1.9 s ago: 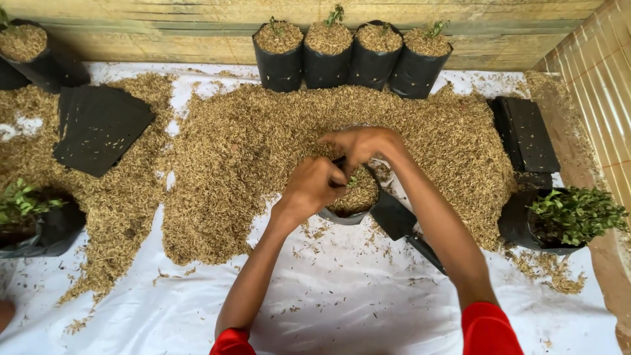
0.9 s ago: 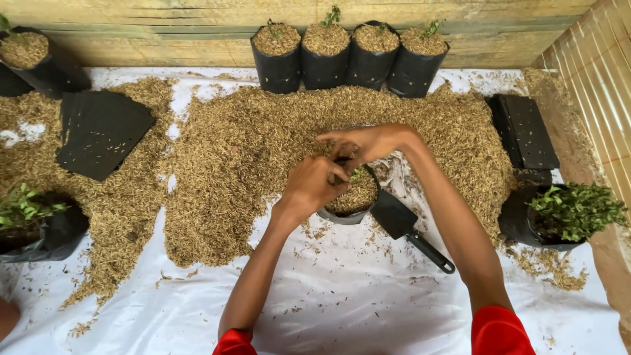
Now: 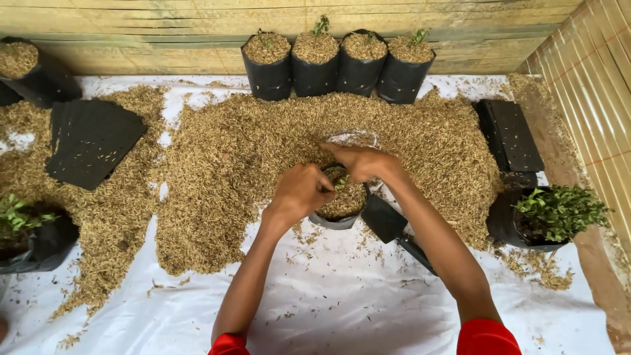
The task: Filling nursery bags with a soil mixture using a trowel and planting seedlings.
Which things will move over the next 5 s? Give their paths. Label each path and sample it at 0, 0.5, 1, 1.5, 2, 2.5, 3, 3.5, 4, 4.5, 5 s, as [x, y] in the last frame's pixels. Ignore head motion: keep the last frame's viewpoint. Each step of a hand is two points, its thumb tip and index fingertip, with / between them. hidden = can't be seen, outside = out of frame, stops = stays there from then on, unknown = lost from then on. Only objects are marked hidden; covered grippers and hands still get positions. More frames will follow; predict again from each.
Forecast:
black garden trowel: [395, 233] [395, 233] [396, 229] [395, 229] [418, 192] [421, 194] [422, 191] [421, 192] [391, 186] [421, 201] [421, 196]
left hand: [329, 197]/[331, 192] [324, 198]/[330, 185] [312, 156]/[305, 125] [301, 182]/[312, 162] [302, 190]/[316, 166] [297, 188]/[314, 175] [303, 193]/[315, 183] [297, 190]/[317, 173] [294, 197]/[294, 173] [290, 197]/[298, 174] [293, 197]/[298, 181]
right hand: [350, 187]/[320, 146] [383, 164]/[382, 124] [407, 248]/[407, 229] [411, 263]/[408, 232] [427, 216]/[430, 201] [448, 211]/[443, 207] [447, 210]/[446, 201] [445, 216]/[448, 202] [413, 229]/[420, 208] [449, 239]/[447, 222] [450, 212]/[443, 210]

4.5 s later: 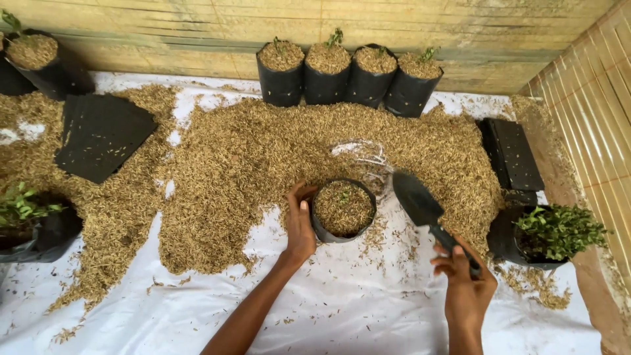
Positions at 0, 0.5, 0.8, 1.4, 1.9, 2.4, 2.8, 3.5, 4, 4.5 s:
black garden trowel: [428, 214] [426, 209] [426, 203] [412, 208] [390, 207] [380, 210] [405, 214] [415, 193] [385, 208] [391, 205]
left hand: [300, 203]/[307, 181] [301, 203]/[306, 187] [306, 205]/[309, 188] [308, 214]/[310, 192] [304, 209]/[312, 195] [334, 219]/[333, 206] [336, 222]/[336, 208] [328, 224]/[337, 206] [331, 221]/[335, 209] [318, 213]/[317, 189]
right hand: [454, 253]/[452, 236] [455, 226]/[447, 224] [451, 228]/[452, 219] [443, 244]/[444, 223] [429, 245]/[429, 226] [418, 237]/[417, 221] [444, 236]/[435, 232] [434, 215]/[435, 204] [425, 239]/[421, 220] [421, 237]/[420, 217]

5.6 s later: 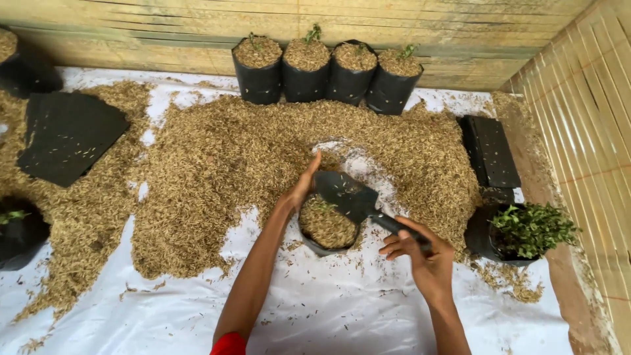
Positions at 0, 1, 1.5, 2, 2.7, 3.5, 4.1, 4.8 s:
black garden trowel: [365, 206] [334, 183] [397, 185] [390, 207] [377, 200] [362, 208] [393, 213] [329, 163]
black nursery bag with small seedling: [328, 225] [321, 229] [336, 228] [338, 234] stops
left hand: [314, 153]/[322, 152] [269, 204]/[258, 179] [309, 189]/[330, 189] [331, 225]/[337, 220] [318, 230]/[327, 226] [281, 207]/[296, 204] [309, 221]/[302, 202] [302, 213]/[306, 204]
right hand: [402, 234]/[399, 216] [353, 195]/[346, 183] [425, 209]/[419, 191] [428, 235]/[423, 217] [410, 240]/[411, 218] [405, 232]/[396, 218] [428, 238]/[423, 223] [346, 181]/[345, 168]

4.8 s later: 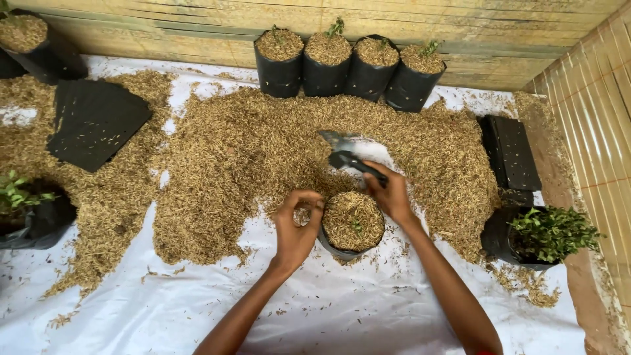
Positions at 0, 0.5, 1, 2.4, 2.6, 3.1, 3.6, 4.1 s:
black garden trowel: [346, 157] [347, 165] [404, 201] [394, 197] [383, 201] [382, 202] [387, 197] [382, 202]
left hand: [320, 205]/[324, 196] [314, 196]/[339, 185] [330, 168]/[363, 184] [321, 176]/[336, 165] [320, 180]/[341, 172] [317, 181]/[342, 178] [318, 165]/[356, 159] [318, 166]/[352, 157]
right hand: [363, 175]/[362, 162] [376, 176]/[371, 165] [448, 223]/[441, 205] [414, 213]/[419, 209] [413, 220]/[415, 213] [414, 224]/[411, 209] [414, 217]/[411, 202] [411, 224]/[408, 205]

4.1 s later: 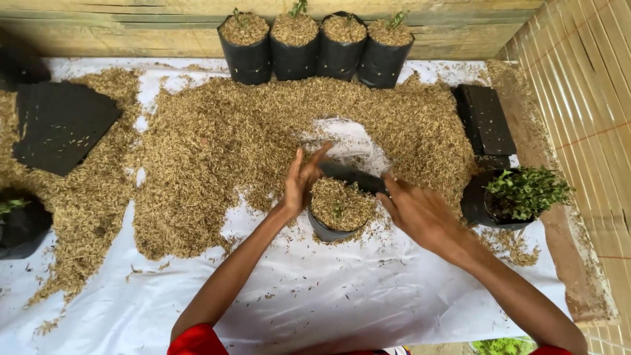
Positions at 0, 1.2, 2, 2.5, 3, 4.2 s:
black garden trowel: [363, 179] [357, 192] [364, 197] [382, 180] [400, 245] [378, 237]
left hand: [296, 149]/[330, 139] [296, 182]/[326, 171] [302, 182]/[322, 169] [334, 223]/[327, 159] [347, 205]/[351, 179] [342, 201]/[336, 201]
right hand: [392, 198]/[389, 181] [378, 208]/[385, 198] [385, 214]/[391, 198] [404, 204]/[408, 188] [423, 253]/[411, 231] [409, 260]/[383, 236]

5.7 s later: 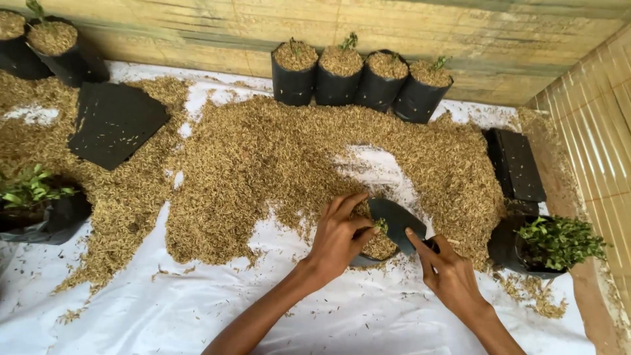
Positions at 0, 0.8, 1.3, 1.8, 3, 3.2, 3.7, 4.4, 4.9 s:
black garden trowel: [406, 230] [431, 211] [432, 207] [353, 157] [402, 218] [412, 208] [412, 222] [412, 234] [411, 250]
left hand: [370, 234]/[373, 232] [367, 232]/[366, 188] [280, 177]/[268, 162] [286, 179]/[269, 151] [300, 182]/[307, 165] [319, 206]/[329, 183] [359, 261]/[362, 216] [365, 272]/[356, 222] [365, 266]/[359, 215]
right hand: [428, 261]/[410, 234] [435, 230]/[435, 213] [447, 231]/[447, 212] [371, 170]/[363, 153] [434, 241]/[426, 213] [438, 234]/[429, 207] [442, 248]/[434, 223] [439, 263]/[433, 236] [443, 281]/[438, 250]

